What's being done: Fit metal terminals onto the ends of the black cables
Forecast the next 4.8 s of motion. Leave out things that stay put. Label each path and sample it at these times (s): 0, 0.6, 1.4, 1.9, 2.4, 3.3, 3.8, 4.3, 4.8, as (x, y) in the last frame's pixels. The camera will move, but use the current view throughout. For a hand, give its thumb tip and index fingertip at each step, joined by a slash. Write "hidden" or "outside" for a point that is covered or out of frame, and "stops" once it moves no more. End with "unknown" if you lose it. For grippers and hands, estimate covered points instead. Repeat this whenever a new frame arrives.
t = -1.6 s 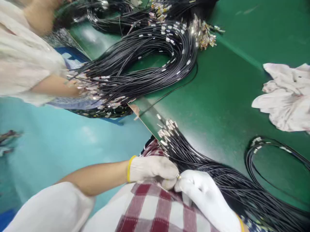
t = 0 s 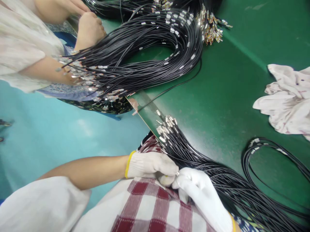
bundle of black cables with metal terminals: (220, 176) (220, 176) (220, 176) (220, 176) (226, 186) (231, 190) (213, 179) (224, 182) (222, 182)
black cable with silver terminal: (177, 173) (190, 165) (190, 171) hidden hidden hidden hidden hidden hidden
left hand: (182, 171)/(164, 182) (192, 159)/(175, 175) (193, 167)/(173, 178) (169, 153)/(175, 147) (180, 167)/(203, 156) (181, 172)/(203, 155) (191, 187)/(204, 160) (205, 170)/(204, 172) (208, 171)/(205, 170)
right hand: (177, 179)/(177, 190) (189, 169)/(184, 180) (187, 175)/(187, 196) (227, 181)/(241, 160) (218, 199)/(236, 178) (246, 222)/(239, 231) unknown

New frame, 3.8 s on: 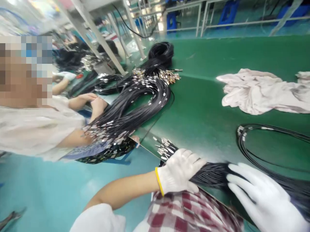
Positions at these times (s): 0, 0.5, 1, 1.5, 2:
bundle of black cables with metal terminals: (218, 175) (231, 175) (230, 176) (230, 177) (234, 176)
left hand: (205, 193)/(204, 161) (210, 170)/(210, 173) (213, 170)/(211, 171) (218, 172)/(216, 174) (216, 169)/(216, 174)

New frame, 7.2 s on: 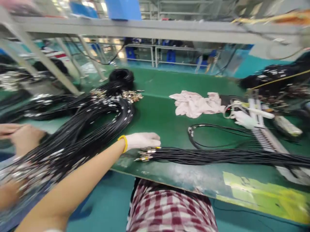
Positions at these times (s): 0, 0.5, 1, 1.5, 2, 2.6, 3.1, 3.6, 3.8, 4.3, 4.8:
bundle of black cables with metal terminals: (208, 157) (185, 158) (179, 154) (189, 162) (189, 163) (199, 160) stops
left hand: (159, 145)/(158, 143) (157, 169)/(154, 143) (150, 148)/(148, 144) (141, 145)/(144, 146) (152, 142)/(154, 146) (155, 141)/(158, 142) (156, 140)/(159, 143) (155, 143)/(159, 145) (155, 143)/(159, 145) (156, 148)/(160, 148) (158, 153)/(161, 156)

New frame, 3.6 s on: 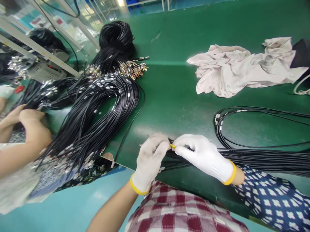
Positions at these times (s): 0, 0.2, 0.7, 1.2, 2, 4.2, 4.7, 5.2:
black cable with yellow-sleeved terminal: (173, 146) (172, 147) (173, 154) (173, 152) (178, 159) hidden (178, 173) (182, 192)
left hand: (164, 144)/(169, 147) (164, 144)/(170, 149) (164, 154)/(170, 156) (168, 158)/(171, 165) (165, 161)/(173, 159) (141, 166)/(143, 162) (139, 168)/(142, 166) (148, 168)/(149, 163)
right hand: (177, 147)/(174, 152) (177, 147)/(175, 152) (178, 152)/(175, 150) (177, 148)/(175, 152) (185, 154)/(183, 153) unknown

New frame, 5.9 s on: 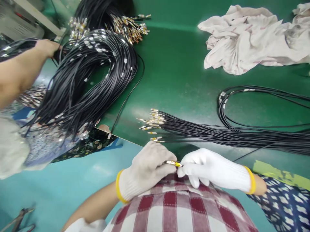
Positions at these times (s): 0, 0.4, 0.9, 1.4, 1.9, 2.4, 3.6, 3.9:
black cable with yellow-sleeved terminal: (177, 164) (176, 172) (173, 172) (172, 168) (172, 165) (174, 155) (180, 176) (179, 173)
left hand: (173, 162)/(173, 162) (170, 167)/(171, 176) (175, 171)/(170, 170) (167, 166)/(170, 166) (172, 161)/(168, 173) (169, 159)/(170, 167) (171, 171)/(171, 182) (170, 171)/(171, 182)
right hand: (182, 168)/(182, 178) (182, 170)/(191, 181) (179, 176)/(180, 183) (176, 165)/(175, 167) (176, 157)/(178, 164) (186, 153)/(182, 153) (185, 174)/(190, 183) (185, 175)/(180, 175)

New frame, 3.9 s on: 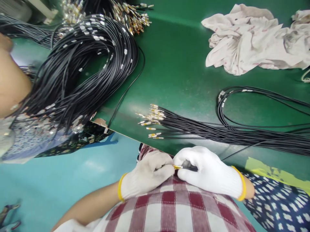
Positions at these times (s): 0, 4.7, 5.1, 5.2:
black cable with yellow-sleeved terminal: (177, 168) (167, 135) stops

